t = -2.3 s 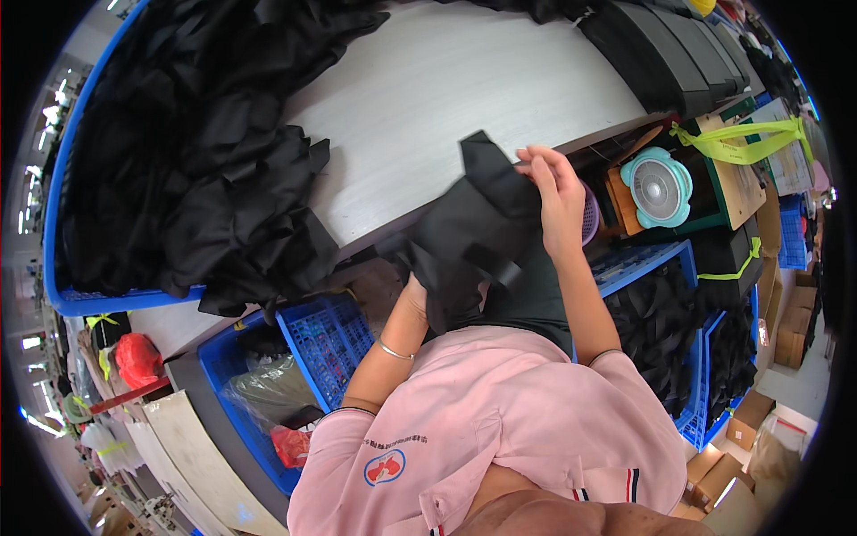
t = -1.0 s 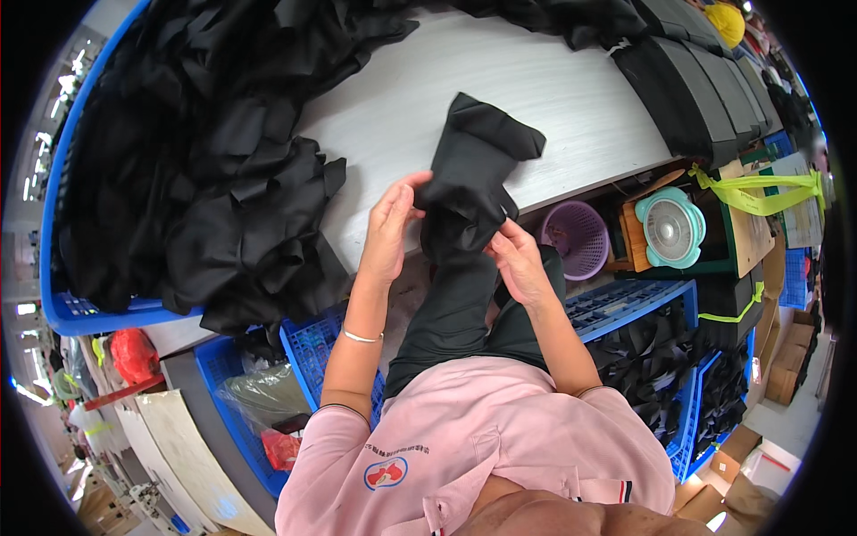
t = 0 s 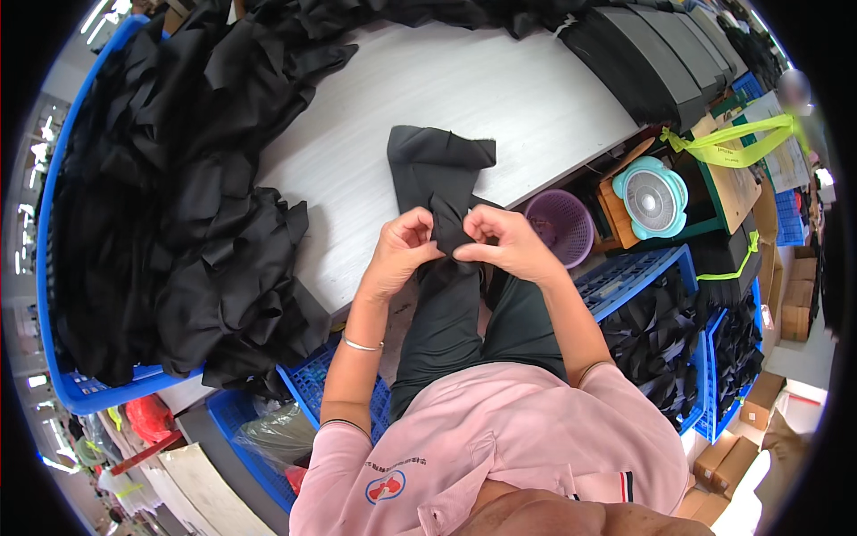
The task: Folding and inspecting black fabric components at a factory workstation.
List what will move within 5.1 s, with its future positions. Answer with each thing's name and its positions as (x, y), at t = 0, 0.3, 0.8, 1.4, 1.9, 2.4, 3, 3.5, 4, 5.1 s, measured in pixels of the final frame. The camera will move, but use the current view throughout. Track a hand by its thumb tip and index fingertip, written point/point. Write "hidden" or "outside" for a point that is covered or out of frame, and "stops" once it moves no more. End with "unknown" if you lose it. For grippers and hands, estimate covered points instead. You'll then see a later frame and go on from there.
black fabric sleeve with strap loop: (438, 194) (422, 164) (419, 165) (412, 163) (412, 169) (410, 174) (409, 184) (409, 184) (409, 184) (428, 187)
stack of grey and black panels: (632, 67) (632, 67) (632, 67) (632, 62) (578, 107) (563, 89) stops
grey and black stiff panel: hidden hidden hidden hidden hidden hidden (578, 62) (512, 237) (491, 274) hidden
left hand: (447, 249)/(438, 235) (402, 200)/(389, 191) (371, 223)/(345, 203) (369, 223)/(357, 208) (369, 222)/(356, 207) (388, 219)/(368, 207) (388, 244)/(363, 227) (486, 257)/(538, 241) (511, 280)/(524, 273) (466, 275)/(490, 253)
right hand: (468, 246)/(472, 235) (495, 179)/(503, 168) (515, 177)/(519, 160) (628, 119)/(632, 120) (569, 180)/(566, 169) (550, 144)/(566, 113) (591, 92)/(592, 88) (532, 305)/(536, 293) (540, 322)/(552, 301) (476, 255)/(465, 231)

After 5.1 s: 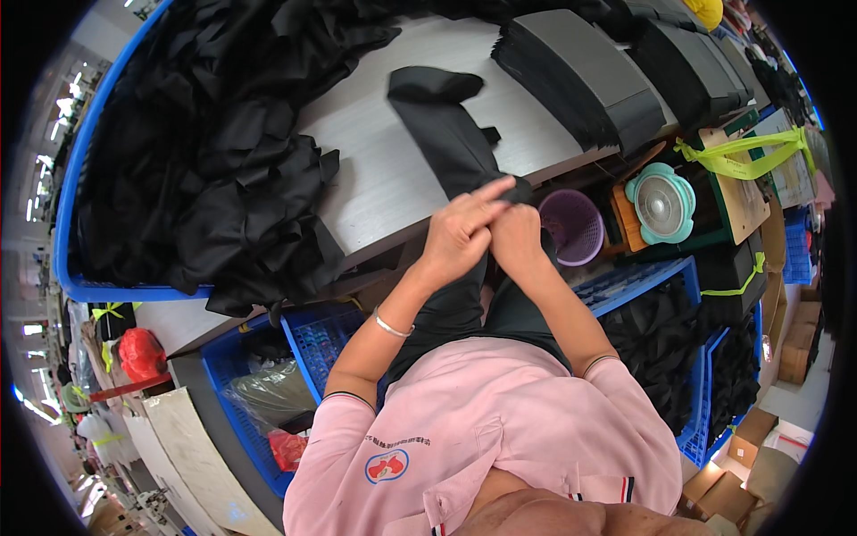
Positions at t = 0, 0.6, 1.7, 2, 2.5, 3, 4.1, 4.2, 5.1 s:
black fabric sleeve with strap loop: (453, 137) (491, 159) (488, 162) (462, 163) (458, 161) (457, 178) (523, 266) (534, 275) hidden
left hand: (478, 225)/(502, 205) (473, 239)/(458, 190) (475, 253)/(457, 206) (432, 242)/(434, 219) (461, 248)/(463, 231) (446, 258)/(428, 236) (468, 256)/(473, 247) (471, 256)/(489, 253) (421, 260)/(429, 254)
right hand: (489, 218)/(481, 194) (511, 187)/(497, 175) (498, 194)/(485, 182) (468, 209)/(468, 191) (448, 238)/(441, 217) (438, 245)/(449, 239) (539, 264)/(551, 258) (555, 283)/(541, 279) (555, 248)/(552, 243)

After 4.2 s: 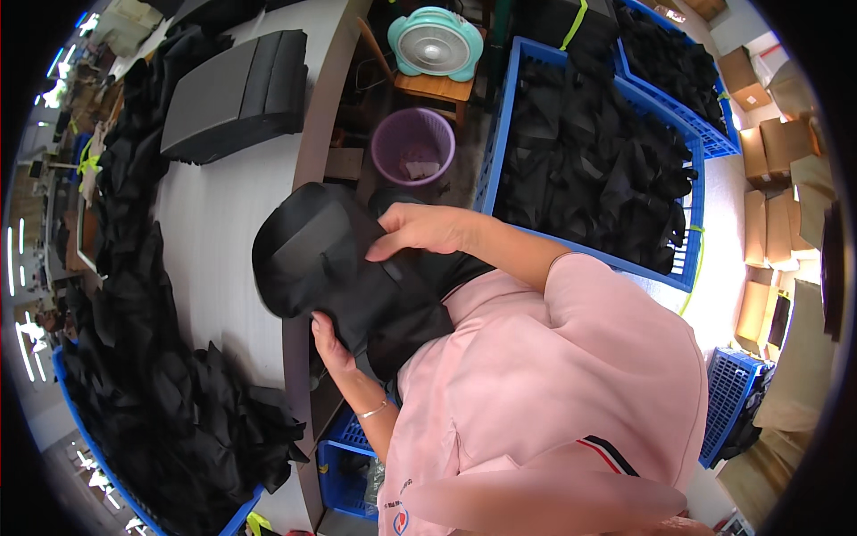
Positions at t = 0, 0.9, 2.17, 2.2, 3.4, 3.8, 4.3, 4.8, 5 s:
black fabric sleeve with strap loop: hidden hidden (242, 278) (238, 281) (287, 271) (350, 239) (353, 246) (308, 201) (290, 215)
left hand: (317, 310)/(331, 287) (317, 335)/(319, 323) (266, 298)/(248, 296) (262, 285)/(243, 285) (359, 287)/(346, 275) (318, 281)/(292, 278) (273, 260)/(278, 261) (384, 272)/(317, 267) (334, 281)/(329, 276)
right hand: (373, 257)/(366, 264) (380, 204)/(377, 202) (287, 259)/(271, 230) (287, 262)/(265, 238) (275, 257)/(262, 246) (271, 214)/(264, 206) (287, 247)/(268, 225) (271, 217)/(256, 194) (284, 236)/(266, 213)

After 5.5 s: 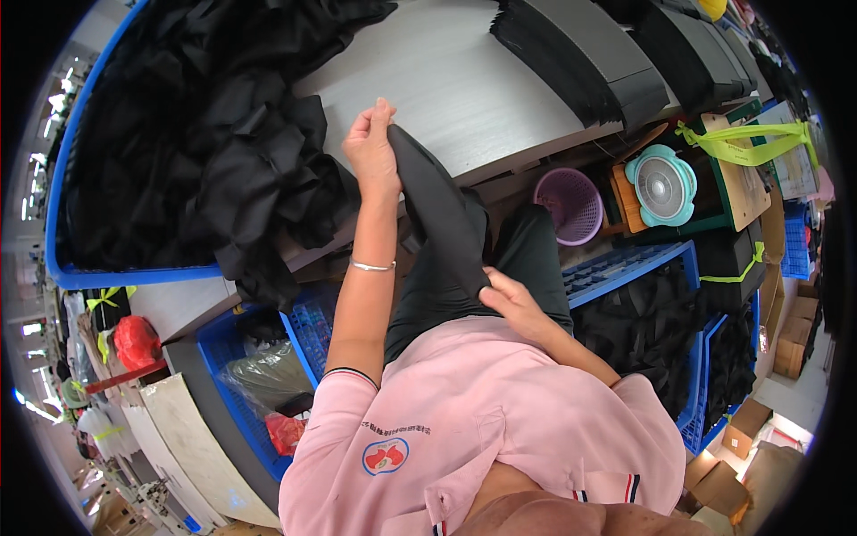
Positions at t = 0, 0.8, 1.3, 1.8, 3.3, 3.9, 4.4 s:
black fabric sleeve with strap loop: (442, 212) (492, 277) (433, 243) (430, 248) (434, 165) (446, 120) (450, 114)
left hand: (382, 105)/(391, 113) (476, 262)/(490, 251) (469, 171)/(470, 151) (455, 179)/(442, 152) (422, 188)/(432, 175) (400, 142)/(413, 133) (442, 151)/(437, 146)
right hand: (485, 286)/(480, 286) (446, 213)/(444, 216) (470, 242)/(462, 248) (511, 208)/(492, 201) (535, 136)/(535, 143) (458, 151)/(454, 143) (474, 153)/(478, 152)

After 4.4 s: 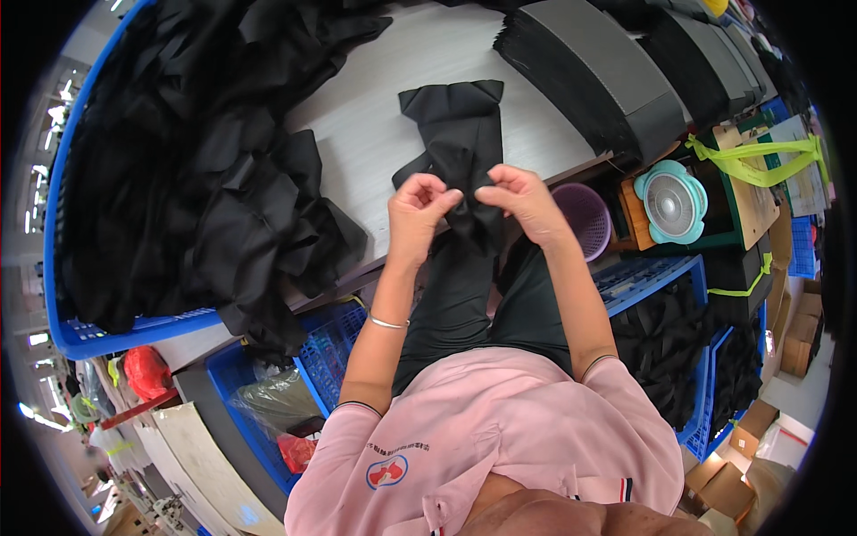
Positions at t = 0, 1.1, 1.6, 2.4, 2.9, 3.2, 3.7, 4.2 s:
black fabric sleeve with strap loop: (455, 154) (446, 136) (446, 136) (446, 136) (446, 136) (446, 136) (484, 144) (511, 185)
grey and black stiff panel: hidden (607, 51) (625, 72) (531, 293) (487, 280) (497, 261) hidden hidden
left hand: (447, 191)/(442, 185) (422, 200)/(383, 182) (483, 247)/(487, 224) (478, 306)/(556, 256) (501, 275)/(498, 239) (464, 233)/(434, 205) (494, 236)/(512, 224) (496, 283)/(469, 233)
right hand: (481, 193)/(486, 190) (591, 109)/(618, 85) (601, 114)/(619, 123) (540, 354)/(534, 360) (525, 327)/(543, 281) (525, 295)/(529, 263) (494, 222)/(496, 205) (530, 190)/(510, 175)

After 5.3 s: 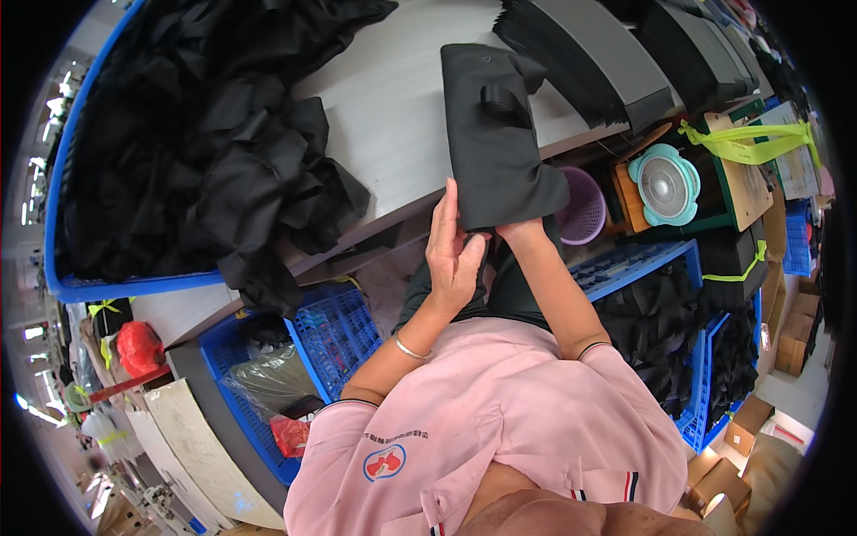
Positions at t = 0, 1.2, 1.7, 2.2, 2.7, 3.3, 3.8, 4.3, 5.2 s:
black fabric sleeve with strap loop: (495, 137) (474, 153) (463, 201) (489, 232) (479, 233) (484, 230) (669, 288) hidden hidden
left hand: (476, 235)/(451, 180) (463, 239)/(450, 215) (440, 222)/(440, 209) (459, 248)/(461, 230) (457, 235)/(461, 226) (448, 227)/(447, 217) (503, 261)/(507, 236) (426, 234)/(429, 222) (330, 158)/(327, 127)
right hand: (495, 161)/(483, 143) (455, 230)/(461, 221) (455, 285)/(462, 277) (523, 215)/(512, 214) (497, 215)/(492, 211) (501, 241)/(509, 218) (684, 310)/(673, 302) (502, 215)/(498, 207) (515, 162)/(513, 146)

